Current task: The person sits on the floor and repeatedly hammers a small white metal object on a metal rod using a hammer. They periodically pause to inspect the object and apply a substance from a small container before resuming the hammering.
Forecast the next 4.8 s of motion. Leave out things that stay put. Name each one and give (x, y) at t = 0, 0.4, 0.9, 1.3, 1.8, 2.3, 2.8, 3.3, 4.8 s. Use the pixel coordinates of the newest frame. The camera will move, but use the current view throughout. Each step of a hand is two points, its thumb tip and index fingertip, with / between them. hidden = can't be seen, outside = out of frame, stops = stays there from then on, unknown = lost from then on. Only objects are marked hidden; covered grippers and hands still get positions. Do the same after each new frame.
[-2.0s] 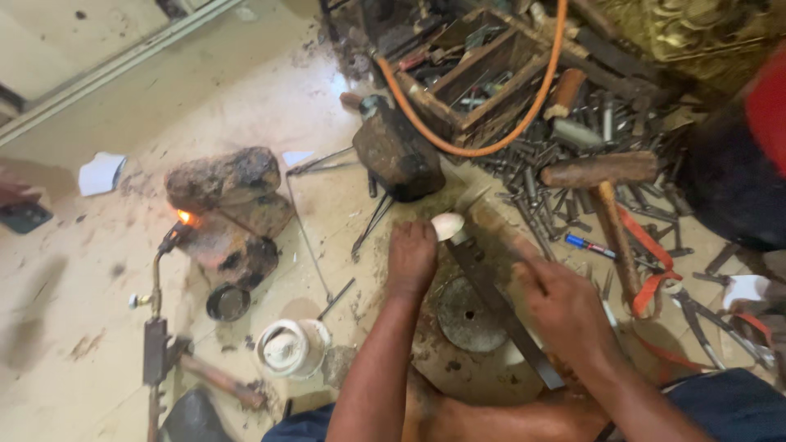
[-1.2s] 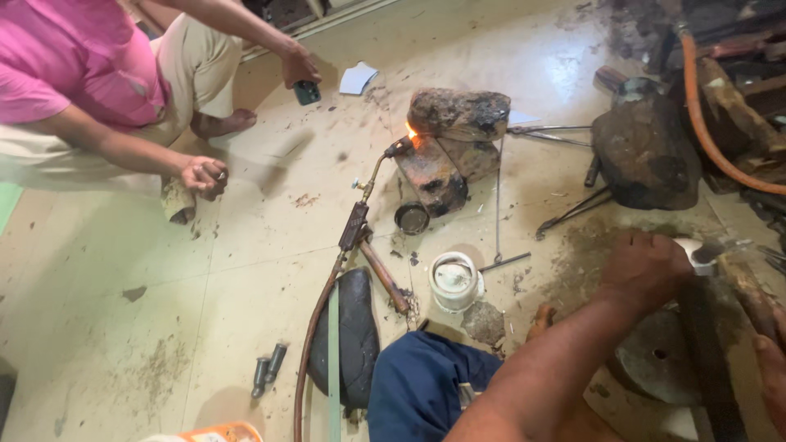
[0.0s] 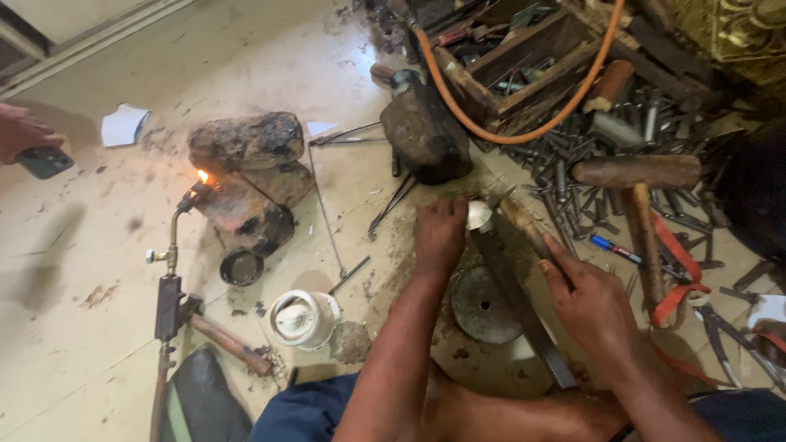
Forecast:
small white domed metal disc: (476, 215) (477, 212) (467, 219) (469, 213) (473, 213) (465, 213) (464, 212) (456, 219) (480, 216)
small long-handled hammer: (555, 262) (553, 259) (536, 268) (540, 264) (554, 257) (534, 263) (535, 265) (533, 265) (557, 253)
left hand: (458, 213)/(463, 193) (458, 219)/(458, 201) (452, 219)/(452, 204) (451, 221)/(454, 208) (455, 224)/(453, 220) (461, 223)/(451, 204) (456, 217)/(459, 189) (455, 216)/(450, 191) (461, 228)/(463, 199)
right hand: (550, 272)/(555, 237) (542, 271)/(550, 238) (531, 277)/(533, 244) (549, 273)/(550, 249) (541, 271)/(547, 236) (530, 281)/(530, 243) (530, 275)/(532, 242) (530, 277)/(533, 243) (552, 271)/(560, 239)

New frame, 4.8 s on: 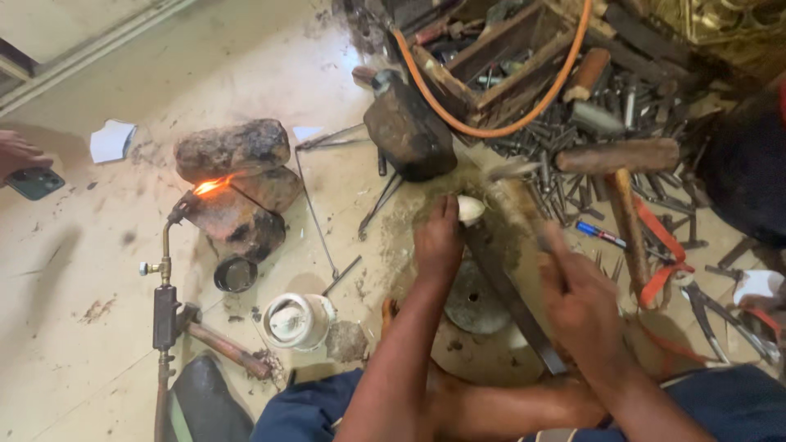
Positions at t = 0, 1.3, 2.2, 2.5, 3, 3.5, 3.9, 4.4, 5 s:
small white domed metal disc: (469, 209) (465, 209) (453, 215) (461, 209) (464, 208) (450, 213) (458, 212) stops
small long-handled hammer: (544, 241) (546, 240) (517, 256) (529, 250) (550, 239) (514, 255) (519, 258) (540, 243) (548, 238)
left hand: (452, 222)/(451, 192) (445, 210)/(448, 197) (441, 217)/(444, 206) (442, 216)/(444, 207) (448, 221)/(446, 219) (448, 216)/(456, 187) (448, 210)/(452, 196) (447, 215)/(448, 203) (440, 215)/(445, 196)
right hand: (540, 258)/(545, 226) (538, 264)/(544, 228) (518, 272)/(520, 237) (532, 265)/(534, 231) (538, 260)/(541, 238) (515, 270)/(516, 239) (528, 274)/(529, 241) (533, 263)/(538, 233) (542, 266)/(545, 231)

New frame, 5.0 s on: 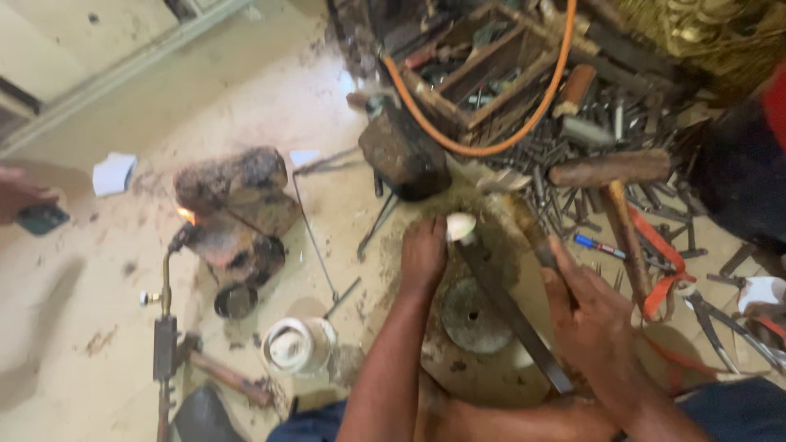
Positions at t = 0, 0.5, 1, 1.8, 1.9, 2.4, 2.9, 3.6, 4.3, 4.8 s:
small white domed metal disc: (459, 226) (459, 224) (450, 228) (449, 224) (444, 236) (405, 319) (455, 387) (467, 377) (466, 365) (482, 346)
small long-handled hammer: (547, 252) (536, 263) (517, 277) (530, 268) (548, 264) (574, 355) (581, 376) stops
left hand: (439, 232)/(442, 213) (443, 235)/(442, 224) (437, 241)/(442, 217) (432, 232)/(432, 225) (413, 230)/(413, 232) (409, 337)/(412, 317) (445, 393)/(463, 394) (453, 390)/(455, 374) (456, 387)/(454, 363) (474, 365)/(474, 352)
right hand: (542, 280)/(543, 245) (534, 281)/(535, 248) (513, 291)/(513, 259) (528, 283)/(530, 251) (538, 282)/(541, 248) (560, 358)/(539, 329) (496, 395)/(481, 381) (494, 371)/(479, 356) (494, 373)/(481, 347) (501, 357)/(491, 327)

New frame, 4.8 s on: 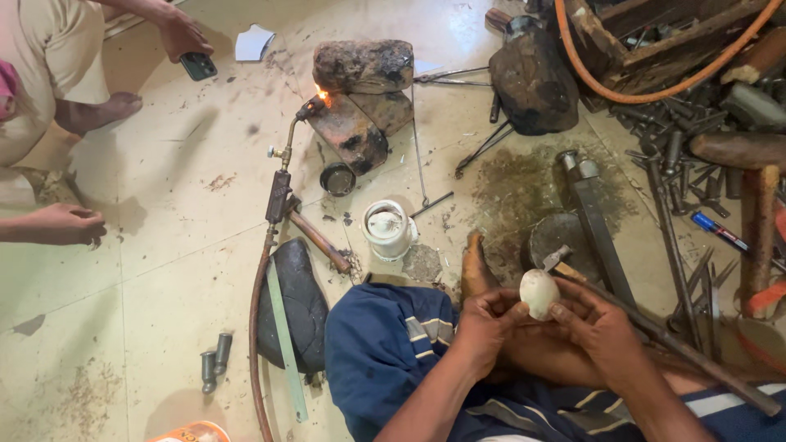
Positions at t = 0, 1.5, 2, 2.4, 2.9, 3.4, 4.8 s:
small white domed metal disc: (539, 295) (541, 303) (530, 299) (531, 304) (521, 300) (515, 287) (505, 291)
small long-handled hammer: (657, 330) (657, 330) (657, 330) (657, 330) (657, 330) (647, 328) (664, 237)
left hand: (528, 306)/(531, 297) (525, 308)/(528, 295) (512, 307)/(514, 296) (511, 304)/(515, 289) (530, 316)/(518, 275) (511, 294)/(512, 257) (488, 284)/(507, 263)
right hand: (554, 311)/(552, 284) (547, 298)/(543, 290) (538, 315)/(545, 282) (548, 314)/(556, 297) (539, 334)/(541, 318) (615, 336)/(608, 289) (644, 241)/(644, 241)

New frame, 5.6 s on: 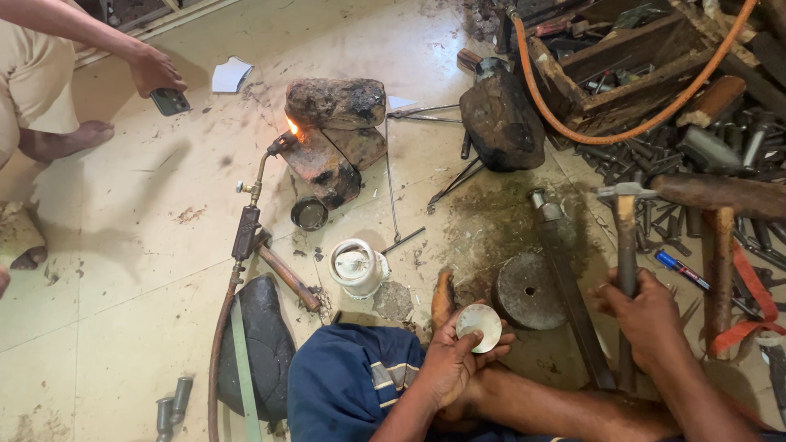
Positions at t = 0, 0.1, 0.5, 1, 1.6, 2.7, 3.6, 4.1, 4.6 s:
small white domed metal disc: (478, 328) (478, 328) (479, 328) (491, 322) (497, 330) (492, 227) (501, 221) stops
small long-handled hammer: (628, 280) (630, 278) (617, 280) (616, 277) (579, 291) (586, 284) (566, 276) (586, 275) (596, 262)
long dark metal rod (stake): (577, 301) (577, 301) (577, 301) (566, 297) (527, 316) (536, 314) stops
left hand: (480, 328)/(484, 303) (480, 329)/(484, 304) (480, 330)/(484, 302) (496, 325)/(498, 295) (472, 311)/(506, 301) (502, 245)/(490, 216) (480, 222)/(480, 208) (480, 224)/(478, 223) (482, 230)/(482, 230)
right hand: (600, 285)/(607, 277) (597, 286)/(608, 277) (585, 291)/(593, 279) (585, 277)/(602, 271) (553, 297)/(564, 285) (568, 287)/(583, 258) (559, 288)/(567, 248) (571, 281)/(579, 241) (570, 286)/(575, 247)

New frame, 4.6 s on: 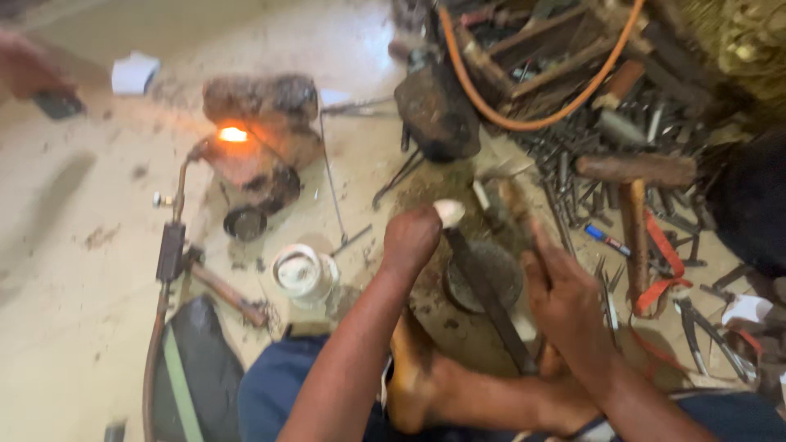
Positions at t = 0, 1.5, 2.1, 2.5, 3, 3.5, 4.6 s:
small white domed metal disc: (448, 212) (435, 195) (447, 209) stops
small long-handled hammer: (538, 242) (532, 246) (529, 250) (508, 253) (508, 259) (531, 238) (518, 248)
left hand: (431, 221)/(431, 221) (427, 205)/(425, 204) (428, 224)/(427, 212) (431, 227)/(430, 213) (426, 224)/(432, 205) (425, 218)/(431, 199) (430, 217)/(434, 199)

